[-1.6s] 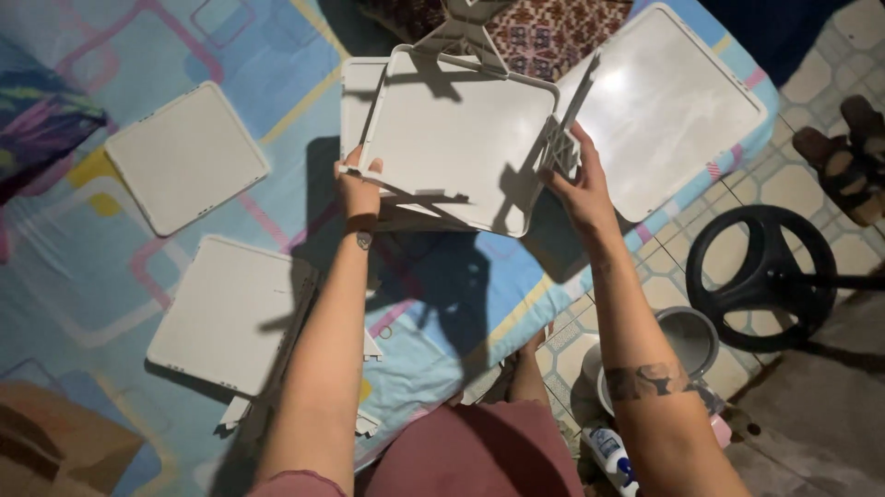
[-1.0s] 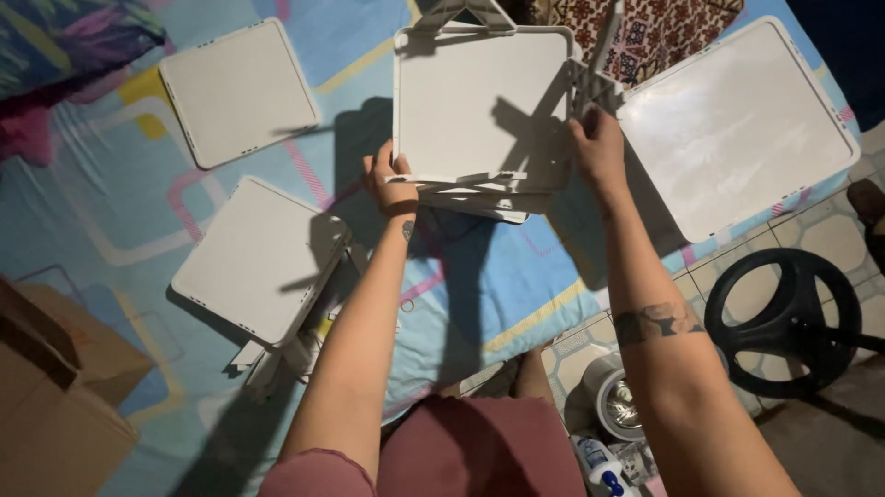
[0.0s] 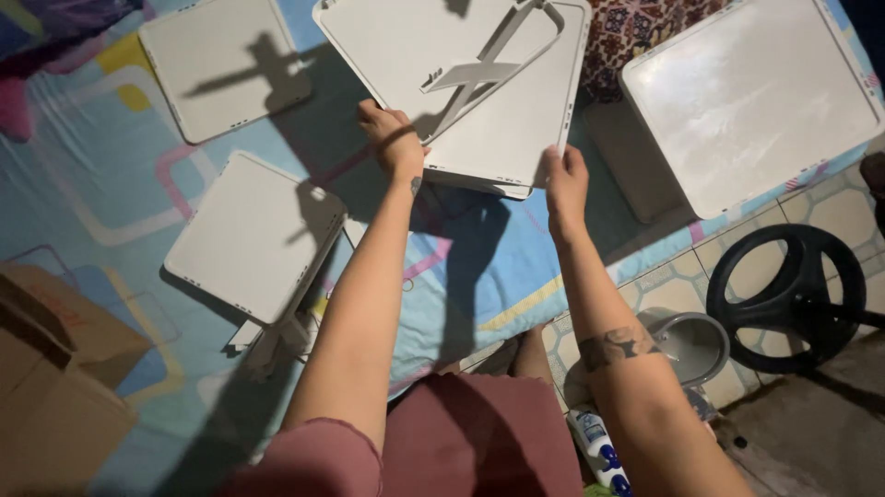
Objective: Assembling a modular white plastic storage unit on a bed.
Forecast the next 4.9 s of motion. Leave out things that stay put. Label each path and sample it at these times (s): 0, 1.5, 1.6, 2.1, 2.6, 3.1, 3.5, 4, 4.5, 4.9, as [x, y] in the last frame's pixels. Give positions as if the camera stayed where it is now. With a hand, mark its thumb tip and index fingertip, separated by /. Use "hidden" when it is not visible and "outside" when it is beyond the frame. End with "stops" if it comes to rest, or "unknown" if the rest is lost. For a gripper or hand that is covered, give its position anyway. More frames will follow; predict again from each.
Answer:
small white plastic tray: [436, 48] [270, 115] stops
assembled white shelf section: [747, 104] [536, 49] [516, 57] [490, 63] [492, 57] [475, 56] [443, 47] [444, 43] [443, 47] [454, 68]
left hand: [390, 111]/[381, 108] [371, 135]/[367, 128] [380, 142]/[377, 143] [392, 134]/[390, 112] [390, 145]/[389, 138] [399, 161]/[364, 154] [451, 150]/[444, 144] [471, 137]/[467, 128] [384, 150]/[375, 125] [380, 146]/[370, 127]
right hand: [553, 148]/[549, 146] [617, 120]/[612, 136] [581, 123]/[582, 133] [520, 157]/[512, 150] [539, 153]/[544, 142] [559, 102]/[564, 101] [580, 38]/[575, 21] [537, 114]/[531, 113] [534, 138]/[538, 134] [543, 144]/[543, 134]

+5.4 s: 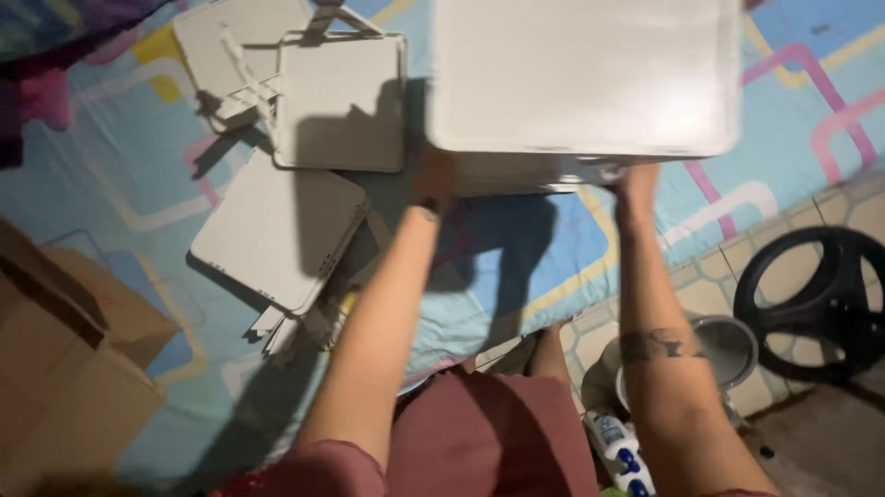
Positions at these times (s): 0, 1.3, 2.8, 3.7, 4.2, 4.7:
small white plastic tray: [340, 104] [340, 104] [340, 104] [340, 104] [340, 104] [332, 190]
assembled white shelf section: [584, 76] [589, 111] [521, 117] [473, 180] [438, 255] [438, 255]
white X-shaped support: hidden hidden hidden hidden [406, 95] [397, 206]
white X-shaped support: [329, 14] hidden hidden hidden hidden [333, 97]
left hand: [455, 158]/[451, 135] [530, 202]/[519, 191] [441, 167]/[422, 149] [472, 219]/[446, 182] [362, 287]/[353, 269] [359, 262]/[336, 237]
right hand: [644, 138]/[639, 128] [703, 97]/[688, 85] [595, 124]/[607, 101] [605, 232]/[622, 223] [416, 173]/[431, 163] [363, 234]/[377, 187]

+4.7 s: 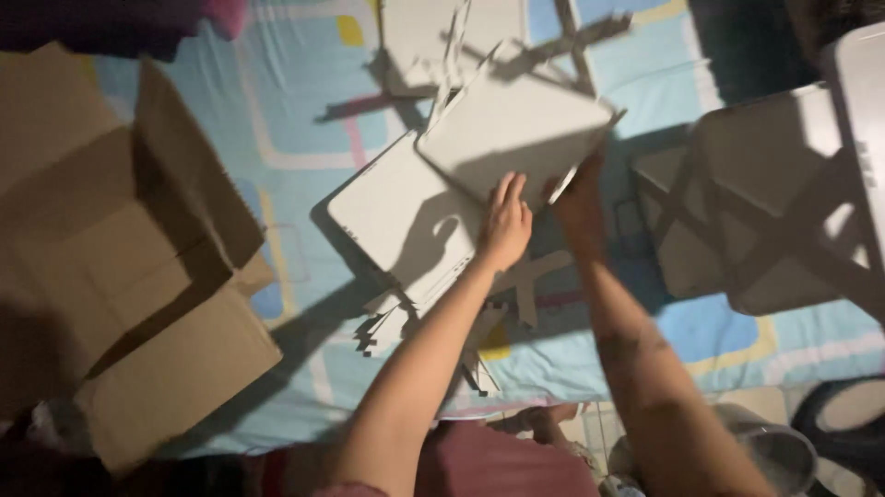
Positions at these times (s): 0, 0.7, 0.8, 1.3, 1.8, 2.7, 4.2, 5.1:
small white plastic tray: [514, 131] [521, 171] [521, 170] [523, 166] [536, 169] [504, 208] [502, 212] [502, 204]
white X-shaped support: [584, 163] [586, 231] [580, 233] [567, 240] [578, 257] [588, 249] [572, 288] [555, 276]
white X-shaped support: [570, 44] [591, 105] [588, 104] [585, 108] [602, 118] [536, 142] [542, 150] [542, 133]
left hand: [525, 203]/[514, 173] [551, 245]/[557, 207] [550, 243]/[555, 207] [550, 244]/[557, 208] [565, 254]/[564, 211] [566, 234]/[566, 201] [559, 241]/[560, 208] [545, 241]/[541, 203]
right hand: [555, 176]/[586, 137] [589, 230]/[575, 222] [584, 230]/[574, 221] [556, 240]/[565, 224] [555, 257]/[565, 247] [577, 244]/[571, 236] [573, 268]/[562, 274] [575, 234]/[567, 254]

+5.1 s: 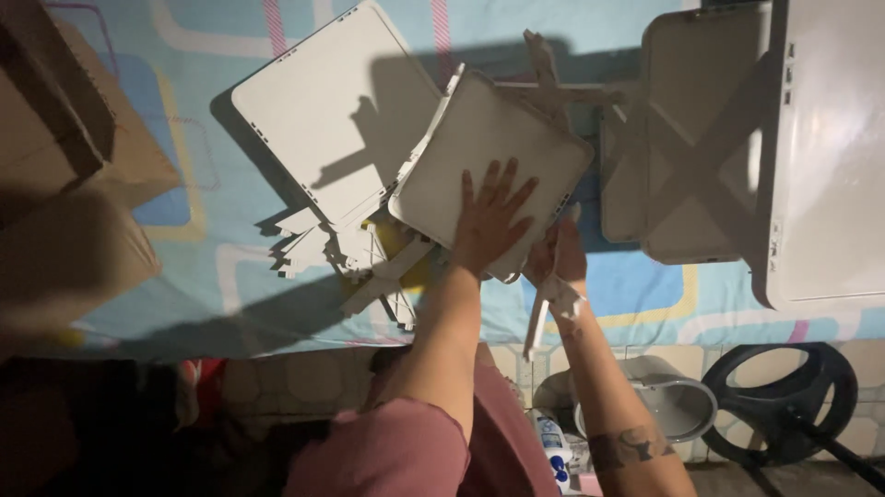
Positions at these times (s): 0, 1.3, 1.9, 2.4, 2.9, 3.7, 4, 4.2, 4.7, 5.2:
small white plastic tray: [491, 173] [489, 170] [444, 158] [411, 188] [422, 188] [468, 207] [459, 223] [445, 217] [455, 169] [473, 168]
white X-shaped support: [550, 91] [570, 100] [577, 138] [516, 221] [538, 225] [578, 251] [568, 245] [552, 242] [541, 273] [566, 279]
left hand: [531, 219]/[535, 176] [485, 187]/[476, 161] [497, 163]/[484, 125] [469, 194]/[464, 158] [492, 196]/[498, 156] [466, 151]/[440, 114] [520, 228]/[543, 185] [505, 249]/[542, 185] [496, 229]/[547, 142] [526, 152]/[516, 116]
right hand: [566, 217]/[553, 238] [560, 122]/[567, 119] [539, 166]/[544, 163] [506, 232]/[500, 210] [519, 199]/[501, 199] [575, 212]/[563, 212] [552, 229]/[545, 216] [549, 218]/[541, 211] [554, 250]/[546, 252] [574, 252]/[561, 245]

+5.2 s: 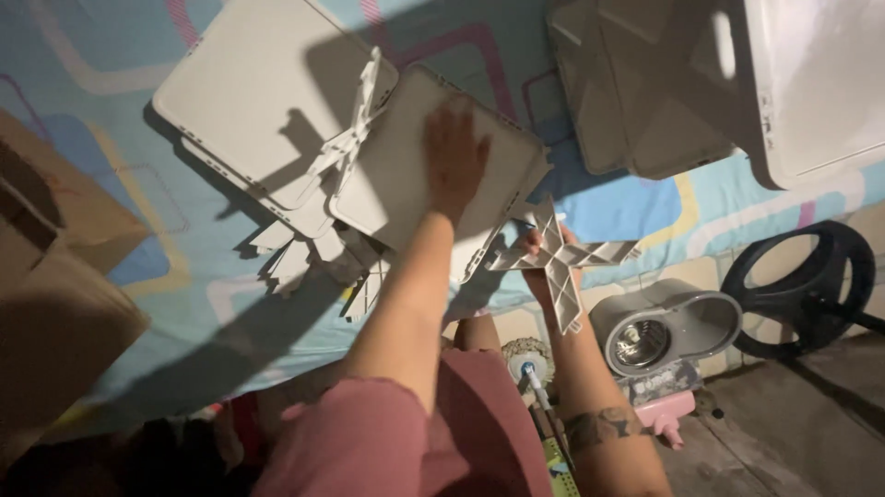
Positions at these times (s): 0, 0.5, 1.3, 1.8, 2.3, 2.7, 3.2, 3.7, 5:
small white plastic tray: [437, 168] [449, 166] [450, 166] [451, 174] [463, 179] [468, 200] [459, 223] [465, 211] [530, 169]
white X-shaped support: [559, 260] [549, 238] [548, 229] [537, 241] [558, 253] [571, 267] [606, 272] [635, 137] [709, 221]
left hand: [487, 138]/[466, 104] [494, 184]/[498, 144] [496, 183]/[497, 144] [488, 198]/[493, 155] [490, 287]/[511, 213] [505, 308]/[514, 249] [524, 310]/[535, 237] [504, 288]/[530, 236] [602, 265]/[617, 188]
right hand: [561, 229]/[545, 226] [555, 206]/[543, 204] [527, 209]/[526, 200] [535, 214]/[534, 209] [554, 218]/[534, 207] [571, 236]/[552, 233] [618, 258]/[596, 231] [640, 123]/[618, 129] [684, 233]/[718, 175]

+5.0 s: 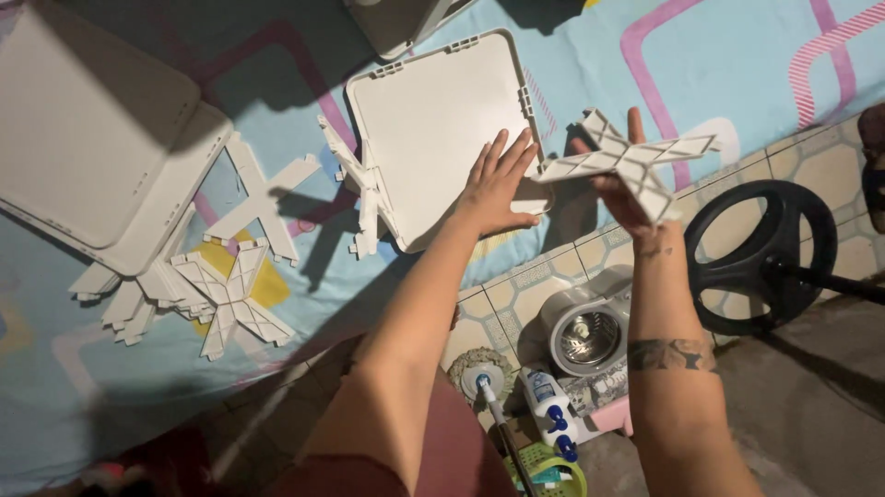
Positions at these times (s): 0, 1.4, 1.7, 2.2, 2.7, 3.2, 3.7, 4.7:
white X-shaped support: [625, 160] [590, 128] [588, 127] [603, 123] [598, 121] [601, 102] [620, 107] [610, 96]
left hand: [536, 225]/[534, 144] [531, 221]/[518, 130] [529, 222]/[518, 130] [539, 222]/[518, 125] [534, 220]/[517, 123] [552, 198]/[511, 116] [554, 192]/[512, 116] [534, 166]/[518, 124]
right hand: [601, 178]/[627, 111] [581, 121]/[577, 109] [580, 123]/[581, 111] [600, 113]/[590, 113] [595, 106]/[582, 112] [602, 89]/[590, 95] [621, 92]/[615, 101] [549, 186]/[551, 174]

